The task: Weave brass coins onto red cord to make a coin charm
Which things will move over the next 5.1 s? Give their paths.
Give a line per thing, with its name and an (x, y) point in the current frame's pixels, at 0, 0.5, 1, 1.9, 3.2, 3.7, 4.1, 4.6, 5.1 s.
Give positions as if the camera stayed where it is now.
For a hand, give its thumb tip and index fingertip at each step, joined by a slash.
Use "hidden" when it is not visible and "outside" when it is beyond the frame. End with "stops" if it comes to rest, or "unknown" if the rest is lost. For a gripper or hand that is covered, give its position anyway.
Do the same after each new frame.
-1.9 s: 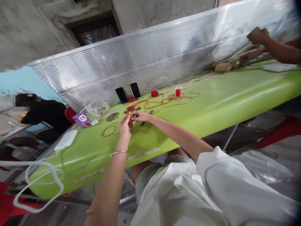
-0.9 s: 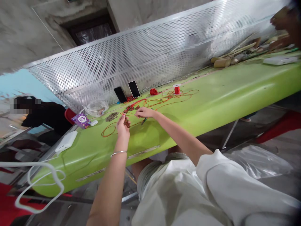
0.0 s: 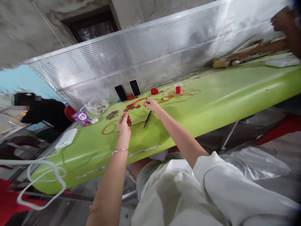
left hand: (128, 113)/(126, 114) (129, 113)/(127, 114) (129, 112)/(128, 114) (131, 112)/(132, 114) (131, 112)/(130, 114) (133, 114)/(134, 115) stops
right hand: (142, 103)/(144, 106) (142, 109)/(141, 109) (138, 121)/(133, 123) (137, 114)/(134, 108) (137, 117)/(136, 118) (145, 104)/(142, 102) (151, 99)/(150, 96) (159, 98)/(159, 91) (155, 99)/(154, 99)

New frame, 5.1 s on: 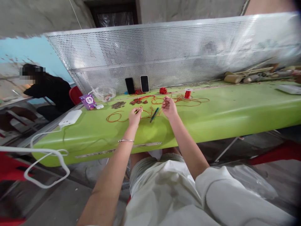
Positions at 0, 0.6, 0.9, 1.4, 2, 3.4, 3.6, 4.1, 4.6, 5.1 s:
left hand: (141, 108)/(141, 109) (143, 108)/(143, 109) (144, 108)/(144, 109) (147, 110)/(146, 111) (146, 109)/(145, 111) (146, 111)/(146, 112) (144, 109)/(143, 110) (140, 107)/(141, 108) (139, 107)/(139, 108) (146, 109)/(145, 111)
right hand: (165, 97)/(164, 97) (147, 112)/(149, 109) (145, 112)/(148, 108) (145, 112)/(145, 109) (149, 105)/(150, 105) (152, 82)/(151, 79) (149, 96)/(148, 94) (142, 109)/(143, 111) (146, 110)/(143, 108) (143, 106)/(143, 108)

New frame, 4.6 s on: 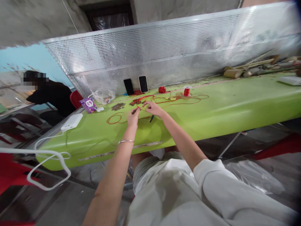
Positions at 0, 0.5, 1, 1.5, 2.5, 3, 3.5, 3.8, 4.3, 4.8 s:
brass coin charm woven on red cord: (135, 111) (141, 112) (140, 112) (139, 112) (135, 112) (141, 112) stops
left hand: (139, 108)/(139, 108) (145, 109)/(145, 111) (145, 108)/(145, 111) (144, 108)/(145, 111) (140, 107)/(141, 108) (147, 110)/(147, 113) (145, 109)/(145, 111) (145, 109)/(145, 111) (144, 108)/(144, 110) (142, 107)/(143, 109)
right hand: (146, 110)/(143, 108) (142, 106)/(142, 108) (143, 104)/(143, 106) (142, 105)/(143, 107) (147, 109)/(144, 107) (143, 108)/(143, 110) stops

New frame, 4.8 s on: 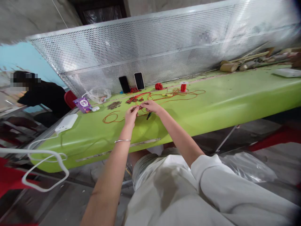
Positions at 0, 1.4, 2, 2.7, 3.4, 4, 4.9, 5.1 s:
brass coin charm woven on red cord: (135, 110) (138, 111) (141, 110) (140, 111) (138, 113) (137, 114) (127, 114) (126, 114)
left hand: (138, 105)/(139, 107) (138, 108)/(140, 107) (140, 109)/(142, 108) (139, 104)/(140, 108) (139, 105)/(139, 109) (138, 106)/(138, 108) (124, 106)/(126, 106) (123, 106)/(124, 106)

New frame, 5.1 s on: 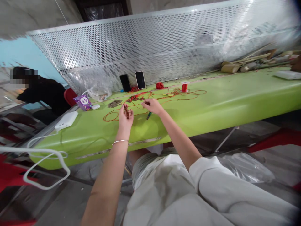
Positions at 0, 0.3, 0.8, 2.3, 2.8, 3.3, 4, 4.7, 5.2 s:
brass coin charm woven on red cord: (127, 112) (127, 114) (132, 112) (138, 108) (138, 109) (138, 108) (139, 108) (140, 108) (140, 111)
left hand: (124, 105)/(125, 105) (123, 105)/(124, 106) (132, 104)/(131, 105) (141, 106)/(141, 108) stops
right hand: (141, 103)/(143, 107) (147, 99)/(147, 100) (149, 99)/(147, 99) (142, 105)/(141, 105) (143, 106)/(140, 105) (143, 107)/(137, 108) (148, 105)/(139, 103) (146, 106)/(139, 104) (142, 106)/(139, 106)

